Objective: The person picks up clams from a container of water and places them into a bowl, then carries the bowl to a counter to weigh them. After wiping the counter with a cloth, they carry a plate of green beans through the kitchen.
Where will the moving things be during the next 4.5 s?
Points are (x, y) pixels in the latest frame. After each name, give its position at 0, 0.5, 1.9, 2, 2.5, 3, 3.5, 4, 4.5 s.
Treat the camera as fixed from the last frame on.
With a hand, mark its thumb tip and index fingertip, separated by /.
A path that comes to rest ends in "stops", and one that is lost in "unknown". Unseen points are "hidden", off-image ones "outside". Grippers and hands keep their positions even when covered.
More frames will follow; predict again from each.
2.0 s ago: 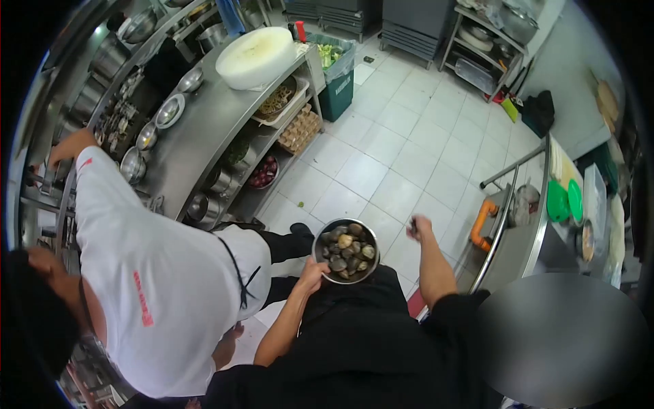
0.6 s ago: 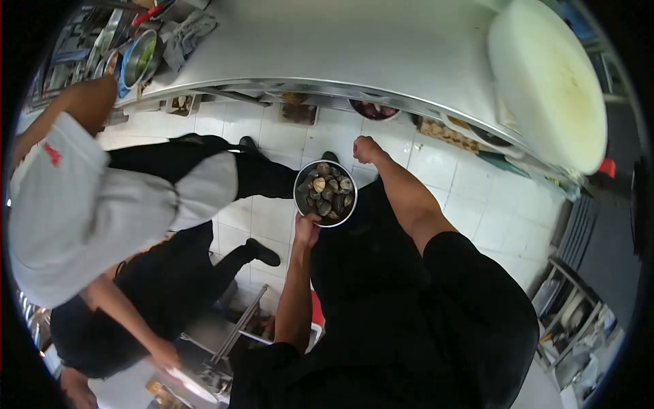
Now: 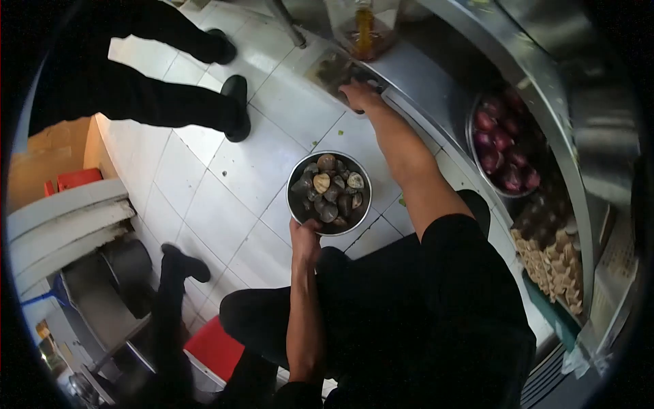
steel bowl of clams: (329, 192) (331, 180) (323, 155) (320, 153) (308, 158) (274, 196) hidden hidden hidden
handful of clams: (353, 84) (347, 86) (336, 120) (338, 113) hidden hidden hidden hidden hidden
left hand: (318, 224)/(315, 204) (325, 210)/(321, 192) (325, 181)/(316, 161) (323, 180)/(313, 159) (314, 184)/(300, 165) (288, 231)/(273, 202) outside/(95, 379) unknown
right hand: (348, 101)/(345, 92) (344, 88)/(341, 84) (333, 124)/(326, 121) (333, 121)/(326, 117) (352, 87)/(349, 83) (354, 139)/(358, 128) unknown

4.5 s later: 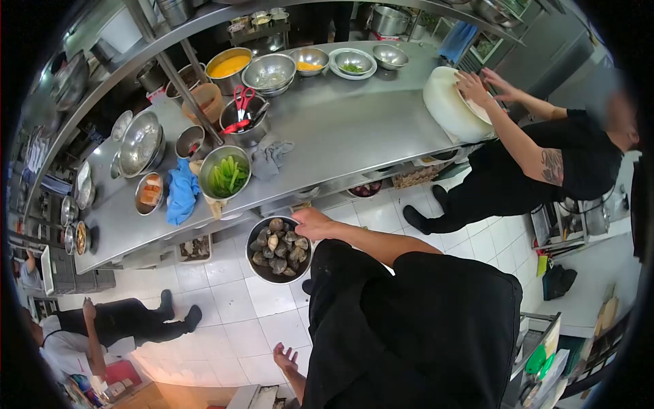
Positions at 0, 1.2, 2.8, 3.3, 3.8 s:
steel bowl of clams: (279, 248) (126, 243) hidden (348, 127) (337, 111)
left hand: (280, 346)/(281, 344) (253, 357)/(255, 354) unknown
right hand: (299, 231)/(300, 229) (134, 232)/(135, 232) unknown

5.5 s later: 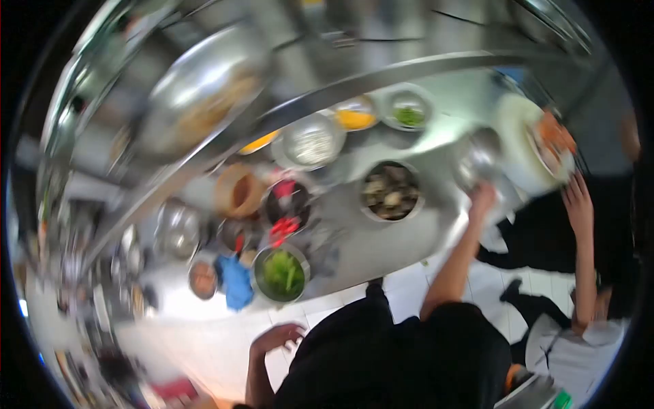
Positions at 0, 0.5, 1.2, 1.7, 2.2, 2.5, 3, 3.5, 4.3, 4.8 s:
small empty steel bowl: (477, 158) (274, 335) (165, 343) (126, 327) (104, 315) stops
blue cloth: (235, 281) (235, 281) (235, 281) (235, 281) (235, 281) (235, 281) (233, 281) (169, 303) (149, 217) (144, 247)
left hand: (297, 334)/(305, 330) (263, 374)/(263, 367) outside/(281, 408) outside (170, 382)/(171, 380) (152, 357)/(153, 352) (177, 344)/(183, 341) (168, 341)/(173, 338) (161, 349)/(164, 347) (167, 357)/(171, 354)
right hand: (482, 184)/(480, 186) (260, 333)/(258, 330) (168, 338)/(168, 335) (105, 372)/(102, 371) (222, 356)/(221, 348) (225, 333)/(222, 323) (242, 286)/(235, 271) (179, 310)/(174, 301) (150, 215)/(149, 204) (152, 245)/(147, 245)

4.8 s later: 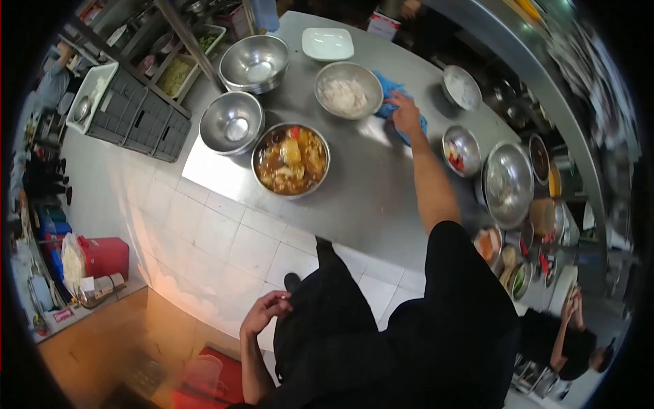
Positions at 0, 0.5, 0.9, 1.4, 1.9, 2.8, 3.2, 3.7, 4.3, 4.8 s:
blue cloth: (399, 105) (416, 280) (383, 163) (349, 214) (243, 217) (440, 269) (499, 280) (507, 281) stops
steel bowl of orange stew: (291, 160) (291, 160) (291, 160) (301, 151) stops
white plate for green beans: (328, 44) (328, 44) (328, 44) (328, 44) (328, 44) (328, 44) (328, 44) (328, 44) (337, 48) (336, 26)
left hand: (286, 304)/(290, 297) (258, 325)/(262, 320) (252, 195)/(255, 190) (266, 159)/(268, 160) (227, 191)/(232, 184) (374, 307)/(379, 308) (358, 287)/(364, 288) (260, 284)/(254, 266) (203, 271)/(206, 269) (207, 230)/(213, 225)
right hand: (396, 113)/(384, 101) (428, 271)/(412, 265) (369, 157)/(372, 138) (343, 222)/(332, 210) (226, 202)/(229, 195) (425, 280)/(428, 270) (502, 281)/(504, 270) (400, 114)/(399, 111) (346, 39)/(350, 36) (368, 35)/(363, 31)

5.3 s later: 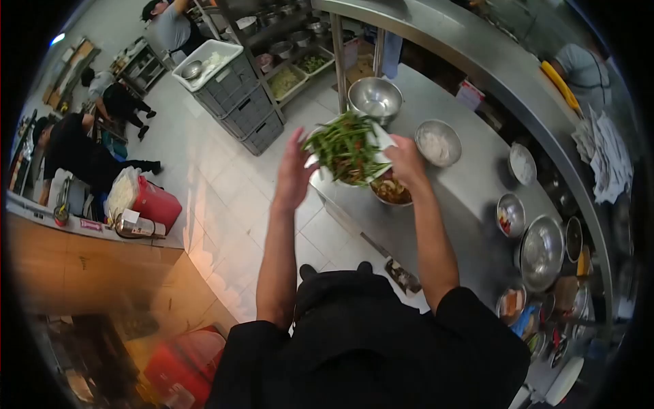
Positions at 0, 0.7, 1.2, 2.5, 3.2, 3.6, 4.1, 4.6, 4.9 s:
white plate for green beans: (349, 149) (213, 211) (178, 174) (138, 120) (129, 98) (116, 106) (108, 104) (102, 108) (100, 114)
left hand: (286, 141)/(307, 129) (186, 195)/(200, 191) (161, 147)/(169, 153) (139, 116)/(136, 119) (134, 100)/(134, 97) (128, 103)/(128, 101) (107, 114)/(105, 116) (111, 117)/(113, 118) (101, 116)/(100, 118)
right hand: (389, 150)/(379, 145) (237, 194)/(231, 192) (193, 155)/(190, 159) (153, 115)/(153, 117) (142, 99)/(141, 102) (129, 107)/(128, 109) (119, 105)/(119, 108) (113, 110)/(113, 114) (112, 116)/(111, 119)

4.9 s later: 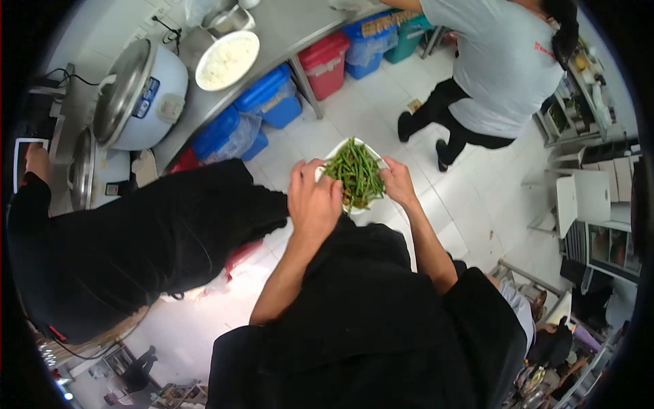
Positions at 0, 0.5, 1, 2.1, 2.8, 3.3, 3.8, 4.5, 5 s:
white plate for green beans: (353, 175) (296, 33) (298, 3) (290, 17) hidden hidden hidden hidden hidden
left hand: (338, 186)/(330, 182) (281, 147)/(273, 147) (341, 263)/(347, 269) (352, 322)/(349, 326) (336, 400)/(337, 406) outside (276, 408)/(266, 408) (278, 370)/(275, 367) (261, 374)/(258, 373)
right hand: (384, 172)/(378, 163) (351, 62)/(345, 62) (329, 11)/(328, 13) (327, 210)/(331, 206) (267, 313)/(269, 308) (299, 283)/(303, 277) (306, 311)/(311, 307) (283, 327)/(284, 322) (278, 300)/(278, 298)

